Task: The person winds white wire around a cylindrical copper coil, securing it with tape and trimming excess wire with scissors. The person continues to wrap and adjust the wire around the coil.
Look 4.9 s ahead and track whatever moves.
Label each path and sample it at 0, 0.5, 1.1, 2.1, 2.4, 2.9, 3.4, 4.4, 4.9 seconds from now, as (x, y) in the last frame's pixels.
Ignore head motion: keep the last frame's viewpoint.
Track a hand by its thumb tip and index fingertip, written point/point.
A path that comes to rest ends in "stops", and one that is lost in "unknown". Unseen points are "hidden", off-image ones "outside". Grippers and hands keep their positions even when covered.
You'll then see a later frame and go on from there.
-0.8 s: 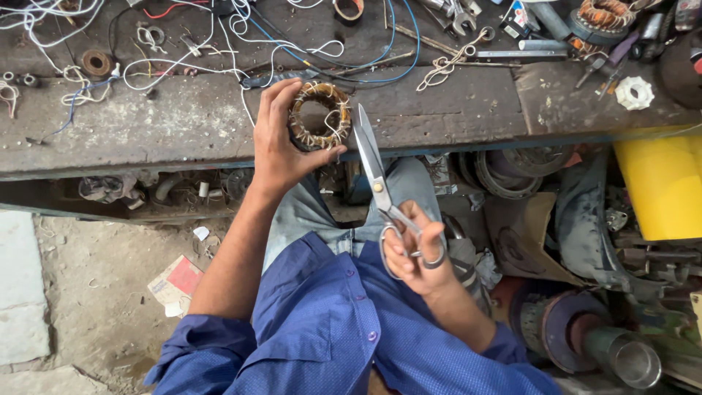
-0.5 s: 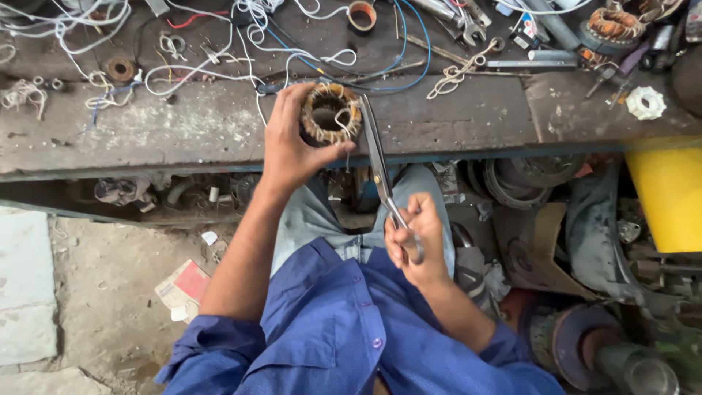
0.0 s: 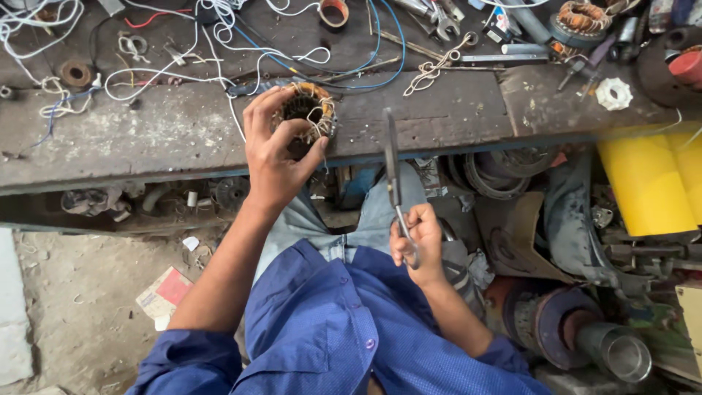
copper-wound stator coil with white lacing: (305, 116) (305, 116) (305, 115) (291, 130) (293, 129) (297, 127) (298, 125) (292, 114) (296, 106)
large steel scissors: (395, 192) (375, 199) (389, 197) (362, 218) (363, 214) (351, 206) (350, 201) (385, 134) (399, 39)
left hand: (322, 140)/(308, 126) (310, 118)/(296, 117) (330, 140)/(298, 82) (322, 159)/(265, 114) (326, 163)/(267, 112) (323, 153)/(266, 109) (325, 149)/(270, 102) (304, 142)/(286, 129) (302, 133)/(295, 119)
right hand: (397, 244)/(411, 223) (382, 246)/(394, 229) (387, 248)/(405, 228) (440, 244)/(380, 240) (440, 238)/(373, 229) (407, 251)/(374, 233) (359, 262)/(378, 229) (387, 173)/(407, 161) (393, 75)/(420, 71)

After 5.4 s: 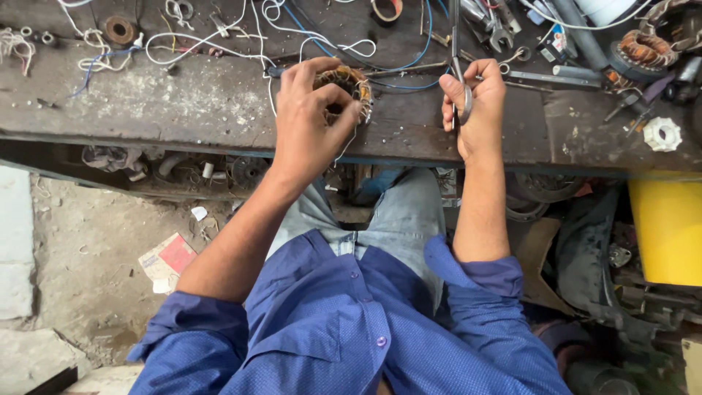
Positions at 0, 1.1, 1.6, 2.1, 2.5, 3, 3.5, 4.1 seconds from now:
left hand: (357, 109)/(347, 106) (349, 85)/(321, 33) (366, 127)/(349, 66) (366, 130)/(344, 70) (363, 132)/(344, 77) (362, 135)/(347, 77) (360, 135)/(355, 110) (357, 134)/(356, 110)
right hand: (443, 77)/(468, 77) (450, 78)/(472, 79) (449, 79)/(468, 77) (399, 116)/(406, 113) (380, 113)/(381, 108) (376, 114)/(382, 118) (376, 116)/(382, 120) (373, 111)/(379, 110)

